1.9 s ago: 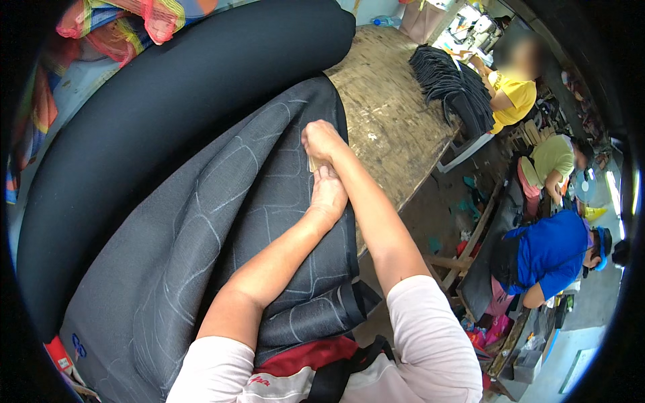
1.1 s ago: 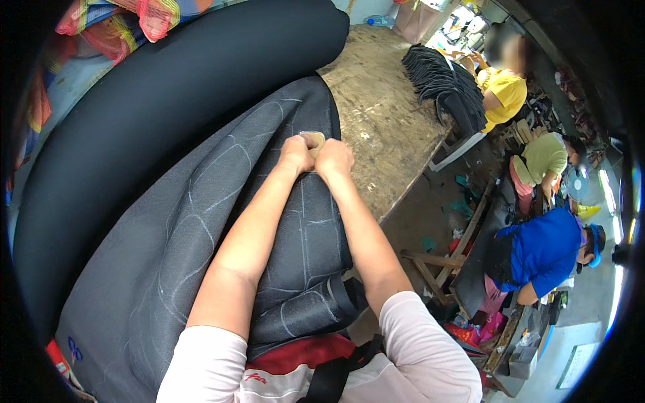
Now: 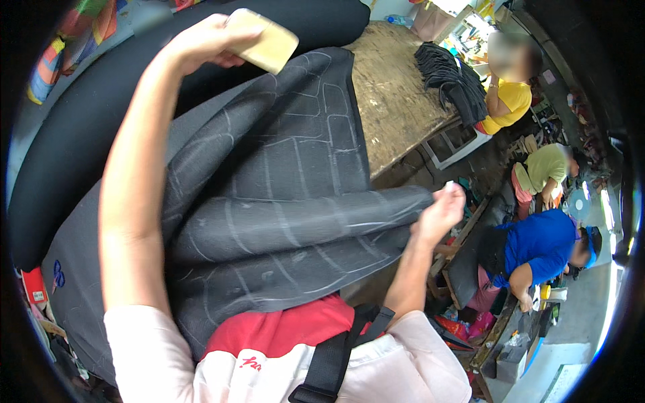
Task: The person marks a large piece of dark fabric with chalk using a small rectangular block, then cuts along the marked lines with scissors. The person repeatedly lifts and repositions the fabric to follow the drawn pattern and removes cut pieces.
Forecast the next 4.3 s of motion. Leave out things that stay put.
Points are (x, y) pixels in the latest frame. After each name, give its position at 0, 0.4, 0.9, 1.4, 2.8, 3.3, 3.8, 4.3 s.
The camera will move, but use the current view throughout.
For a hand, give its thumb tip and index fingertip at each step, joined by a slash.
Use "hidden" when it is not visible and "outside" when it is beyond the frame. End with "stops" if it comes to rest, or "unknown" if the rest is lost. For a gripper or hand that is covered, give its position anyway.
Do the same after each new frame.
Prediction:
dark gray chalk-marked fabric sheet: (227, 196) (273, 193) (263, 194) (250, 196) (223, 213) (209, 258) (209, 258) (201, 259)
tan rectangular template block: (263, 41) (260, 231) (271, 252) (248, 258) (242, 246) (163, 249) (142, 241) (136, 241)
small white chalk piece: (450, 186) (520, 224) (403, 139) (351, 129) (276, 141) (257, 137) (266, 132) hidden
left hand: (264, 34)/(253, 41) (257, 230)/(265, 224) (258, 262)/(258, 259) (245, 268)/(248, 260) (239, 256)/(241, 249) (161, 253)/(165, 249) (140, 249)/(143, 233) (134, 245)/(140, 232)
right hand: (449, 185)/(445, 185) (519, 223)/(517, 225) (409, 140)/(408, 136) (350, 124)/(350, 124) (279, 137)/(277, 136) (252, 125)/(252, 123) (265, 131)/(262, 130) (285, 120)/(281, 118)

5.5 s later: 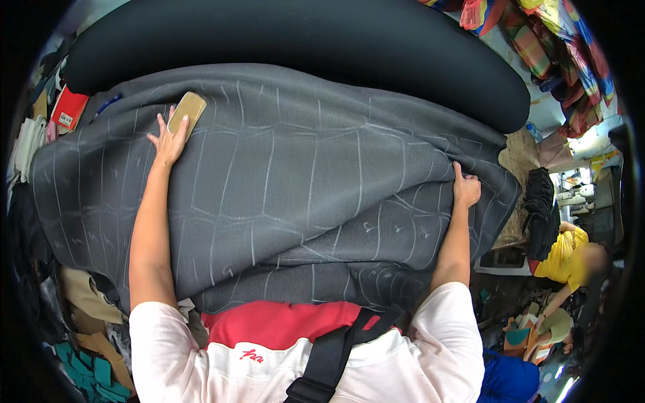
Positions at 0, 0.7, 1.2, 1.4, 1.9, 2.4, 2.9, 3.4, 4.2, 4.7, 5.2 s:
dark gray chalk-marked fabric sheet: (277, 181) (283, 197) (277, 191) (281, 186) (284, 183) (290, 187) (300, 190) (255, 173) (242, 169) (280, 189) (296, 183)
tan rectangular template block: (187, 114) (129, 226) hidden hidden hidden hidden (102, 184) (138, 145) (91, 126) hidden hidden
blue-handled scissors: (106, 105) (106, 105) (106, 105) (106, 105) (106, 105) (106, 105) (106, 105) (106, 105) (65, 126) (70, 124) (76, 122)
left hand: (187, 120)/(174, 110) (129, 232)/(119, 223) (138, 274)/(148, 264) (145, 243)/(155, 232) (145, 231)/(154, 219) (119, 262)/(126, 249) (97, 188)/(98, 190) (132, 147)/(116, 135) (86, 130)/(82, 129) (150, 275)/(163, 269) (176, 217)/(187, 211)
right hand: (455, 164)/(467, 180) (448, 249)/(458, 261) (463, 199)/(482, 207) (447, 168)/(466, 183) (448, 160)/(460, 176) (476, 187)/(484, 205) (479, 198)/(489, 208) (327, 193)/(341, 162) (352, 176)/(369, 158) (463, 283)/(437, 278) (450, 240)/(429, 225)

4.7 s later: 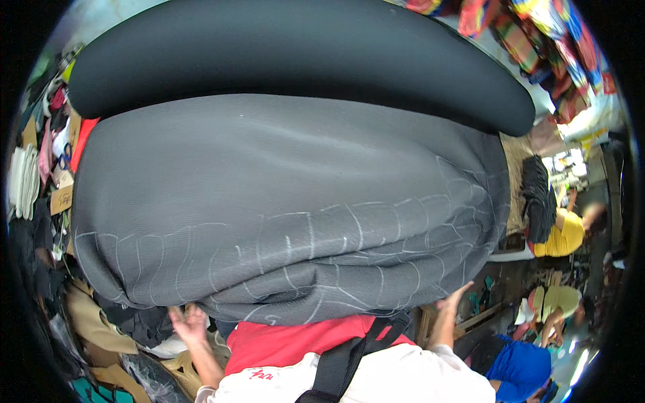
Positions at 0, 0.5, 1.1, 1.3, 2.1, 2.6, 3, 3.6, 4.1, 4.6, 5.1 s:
dark gray chalk-marked fabric sheet: (287, 207) (309, 199) (313, 195) (312, 195) (321, 191) (326, 191) (325, 193) (349, 197) stops
tan rectangular template block: hidden hidden (130, 326) (79, 311) (204, 198) (105, 174) (114, 203) (396, 176) (397, 177) (403, 182) (407, 183)
left hand: (165, 308)/(177, 300) (186, 246)/(195, 238) (125, 308)/(127, 305) (84, 307)/(78, 297) (194, 207)/(184, 186) (106, 179)/(96, 183) (116, 206)/(111, 206) (394, 178)/(390, 169) (391, 171)/(396, 154) (402, 196)/(400, 169) (406, 191)/(404, 165)
right hand: (474, 277)/(448, 275) (456, 237)/(434, 225) (417, 274)/(418, 272) (406, 260)/(412, 246) (438, 247)/(444, 251) (461, 197)/(475, 202) (473, 230)/(488, 241) (450, 203)/(453, 193) (454, 201)/(456, 198) (449, 199)/(449, 197) (448, 201)/(449, 197)

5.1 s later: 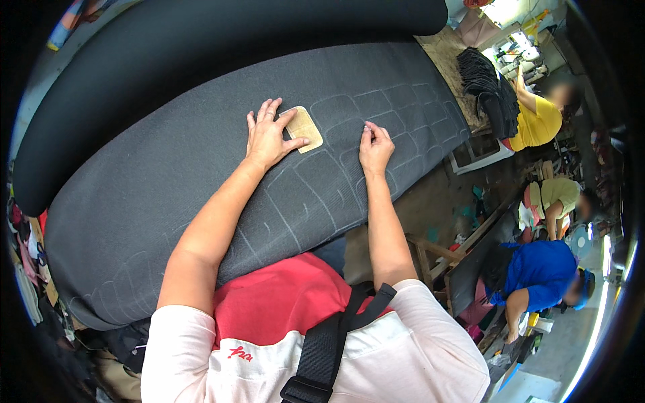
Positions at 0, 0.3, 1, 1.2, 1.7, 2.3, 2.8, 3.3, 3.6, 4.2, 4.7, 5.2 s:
tan rectangular template block: (303, 129) (298, 123) (297, 118) (304, 136) (306, 130) (304, 125) (273, 140) (275, 138) (269, 139) (272, 150) (275, 136) (275, 133)
small white chalk piece: (367, 125) (366, 125) hidden hidden hidden hidden (324, 152) (322, 141) (270, 139) hidden hidden (275, 165)
left hand: (305, 137)/(294, 112) (338, 150)/(328, 132) (339, 165)/(334, 154) (328, 152)/(325, 143) (308, 147)/(302, 132) (305, 145)/(302, 130) (276, 164)/(270, 142) (282, 159)/(276, 142) (306, 171)/(304, 158) (299, 170)/(293, 161) (280, 150)/(279, 150) (279, 151)/(274, 135)
right hand: (367, 128)/(367, 122) (367, 127)/(368, 122) (302, 144)/(296, 143) (287, 120)/(283, 118) (305, 104)/(303, 102) (304, 147)/(312, 151) (324, 152)/(325, 150) (320, 140)/(321, 142) (276, 150)/(277, 145) (255, 127)/(258, 124) (273, 118)/(282, 108) (282, 164)/(284, 161)

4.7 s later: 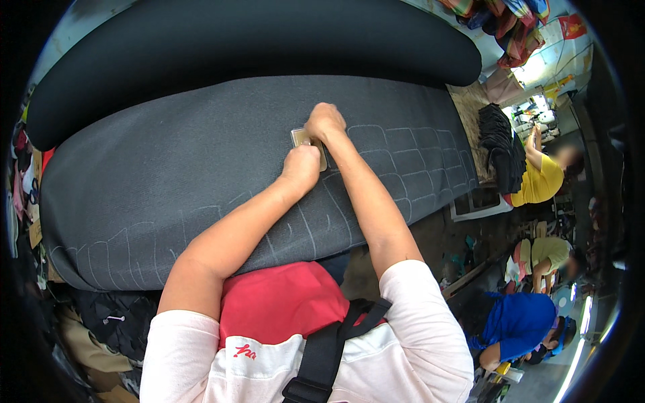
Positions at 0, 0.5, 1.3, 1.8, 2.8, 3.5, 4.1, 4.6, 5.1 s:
tan rectangular template block: (310, 145) (311, 142) (282, 156) (276, 139) (286, 157) (251, 161) (249, 156) (249, 170) (252, 162)
small white chalk piece: hidden (305, 172) (334, 160) hidden hidden (315, 164) (251, 150) hidden hidden
left hand: (313, 160)/(311, 159) (311, 160)/(309, 144) (284, 172)/(278, 154) (301, 193)/(301, 194) (281, 166)/(283, 147) (250, 175)/(245, 149) (262, 188)/(262, 185) (273, 190)/(271, 185) (248, 172)/(247, 161)
right hand: (312, 128)/(321, 121) (312, 172)/(314, 171) (333, 157)/(340, 161) (274, 168)/(275, 165) (300, 146)/(303, 140) (317, 161)/(322, 163) (255, 151)/(257, 149) (242, 154)/(236, 142) (267, 151)/(269, 144)

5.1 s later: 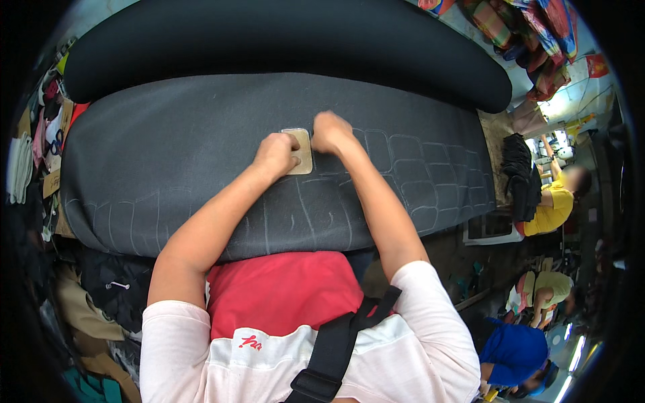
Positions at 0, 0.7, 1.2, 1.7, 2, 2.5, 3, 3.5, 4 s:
tan rectangular template block: (299, 151) (264, 148) (263, 149) (264, 148) (267, 150) (268, 148) (265, 132) (271, 145) (269, 152)
small white chalk piece: hidden (343, 161) (392, 149) (324, 122) (308, 142) (296, 138) hidden hidden hidden
left hand: (294, 160)/(295, 150) (261, 160)/(254, 140) (256, 161)/(256, 145) (263, 162)/(259, 146) (266, 166)/(260, 149) (303, 204)/(284, 170) (302, 205)/(284, 172) (267, 163)/(278, 143) (265, 156)/(270, 126)
right hand: (316, 143)/(318, 138) (345, 160)/(347, 164) (393, 148)/(393, 150) (328, 128)/(329, 129) (311, 142)/(314, 143) (298, 137)/(296, 134) (258, 161)/(257, 158) (291, 125)/(292, 124) (289, 172)/(289, 168)

